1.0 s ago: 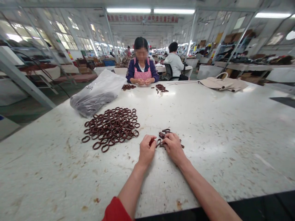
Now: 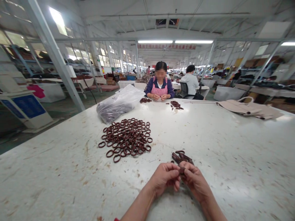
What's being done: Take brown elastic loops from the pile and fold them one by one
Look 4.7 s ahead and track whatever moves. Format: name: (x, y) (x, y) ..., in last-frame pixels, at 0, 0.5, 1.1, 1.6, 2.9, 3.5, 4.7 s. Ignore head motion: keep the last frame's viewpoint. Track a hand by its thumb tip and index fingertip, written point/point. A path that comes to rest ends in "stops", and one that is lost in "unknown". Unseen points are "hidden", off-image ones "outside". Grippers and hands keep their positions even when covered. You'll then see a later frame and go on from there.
brown elastic loop: (181, 171) (180, 167) (179, 167) (150, 149) hidden hidden hidden
brown elastic loop: hidden hidden hidden hidden (178, 173) (180, 169) (163, 157)
left hand: (180, 173)/(182, 175) (182, 172)/(179, 173) (175, 170)/(177, 171) (146, 152)/(148, 149) (179, 172)/(179, 176) (178, 171)/(176, 172) (162, 158)/(165, 155)
right hand: (184, 171)/(186, 176) (182, 167)/(183, 170) (182, 168)/(183, 169) (186, 167)/(185, 168) (180, 171)/(181, 173) (183, 169)/(182, 172) (182, 166)/(182, 168)

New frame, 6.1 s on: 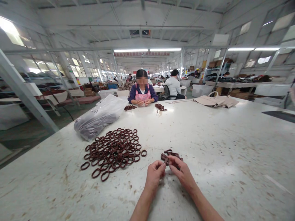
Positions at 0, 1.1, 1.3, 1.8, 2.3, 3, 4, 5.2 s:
brown elastic loop: (166, 161) (167, 167) (170, 168) (167, 167) hidden hidden hidden hidden
brown elastic loop: hidden hidden hidden hidden (176, 170) (170, 168) (171, 167) hidden
left hand: (165, 163)/(164, 169) (165, 164)/(167, 169) (171, 172)/(169, 168) (166, 168)/(164, 168) (138, 155)/(136, 151) (169, 169)/(173, 168) (170, 169)/(175, 172) (165, 170)/(169, 167)
right hand: (171, 165)/(168, 159) (168, 166)/(170, 168) (171, 166)/(170, 167) (170, 169)/(171, 169) (184, 156)/(184, 157) (173, 169)/(173, 171) (175, 167)/(173, 164) (171, 166)/(169, 166)

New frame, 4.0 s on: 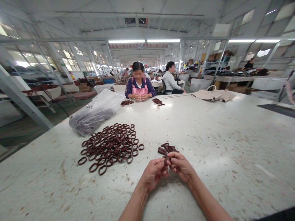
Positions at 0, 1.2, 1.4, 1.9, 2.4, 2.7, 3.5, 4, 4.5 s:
brown elastic loop: hidden (165, 159) (159, 162) (167, 160) (156, 149) (123, 137) hidden hidden hidden
left hand: (165, 162)/(170, 165) (161, 164)/(165, 160) (155, 163)/(158, 160) (166, 167)/(165, 165) (157, 152)/(155, 152) (127, 139)/(125, 135) (166, 157)/(165, 154) (164, 159)/(163, 160) (166, 160)/(166, 161)
right hand: (171, 160)/(168, 157) (167, 159)/(164, 160) (161, 162)/(161, 155) (168, 159)/(165, 157) (172, 152)/(172, 153) (187, 146)/(186, 148) (168, 158)/(168, 161) (165, 160)/(168, 162) (166, 157)/(169, 160)

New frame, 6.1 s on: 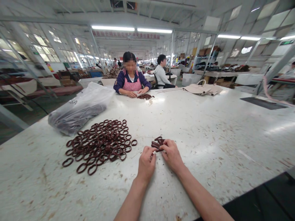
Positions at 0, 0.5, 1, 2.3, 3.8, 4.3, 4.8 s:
brown elastic loop: hidden hidden hidden hidden (155, 153) (154, 151) (158, 158)
left hand: (154, 155)/(158, 150) (153, 156)/(157, 148) (154, 149)/(153, 153) (155, 153)/(154, 157) (157, 156)/(157, 149) (153, 150)/(154, 151) (158, 159)/(158, 162)
right hand: (165, 151)/(160, 149) (158, 151)/(156, 152) (156, 154)/(158, 155) (157, 153)/(155, 150) (158, 153)/(156, 153) (157, 155)/(156, 152) (158, 159)/(159, 153)

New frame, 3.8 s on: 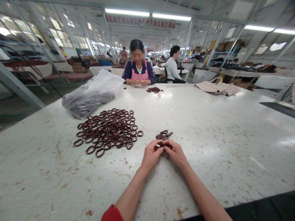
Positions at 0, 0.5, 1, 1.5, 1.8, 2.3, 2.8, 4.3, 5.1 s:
brown elastic loop: (162, 145) (161, 144) (164, 151) (163, 151) (161, 149) (132, 135) hidden hidden hidden
left hand: (164, 149)/(164, 142) (160, 143)/(161, 144) (165, 152)/(165, 155) (162, 151)/(162, 151) (157, 151)/(161, 149) (134, 139)/(134, 133) (154, 144)/(153, 142) (161, 155)/(161, 150) (158, 150)/(158, 150)
right hand: (165, 147)/(163, 146) (164, 148)/(163, 145) (165, 152)/(166, 147) (165, 153)/(163, 150) (162, 150)/(164, 151) (166, 146)/(166, 144) (161, 147)/(159, 146) (163, 149)/(161, 142) (165, 148)/(162, 146)

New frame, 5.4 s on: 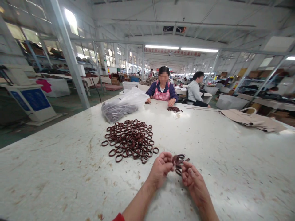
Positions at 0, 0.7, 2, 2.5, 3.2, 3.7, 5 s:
brown elastic loop: (176, 161) (181, 171) (178, 169) (177, 170) hidden hidden hidden
left hand: (172, 164)/(169, 156) (178, 170)/(177, 163) (174, 174)/(179, 172) (178, 174)/(178, 170) (177, 176)/(184, 173) (182, 174)/(182, 174) (183, 173)/(182, 174)
right hand: (187, 169)/(184, 164) (187, 170)/(182, 169) (180, 175)/(179, 170) (182, 173)/(181, 172) (185, 174)/(182, 172) (184, 170)/(183, 174) (188, 172)/(183, 169)

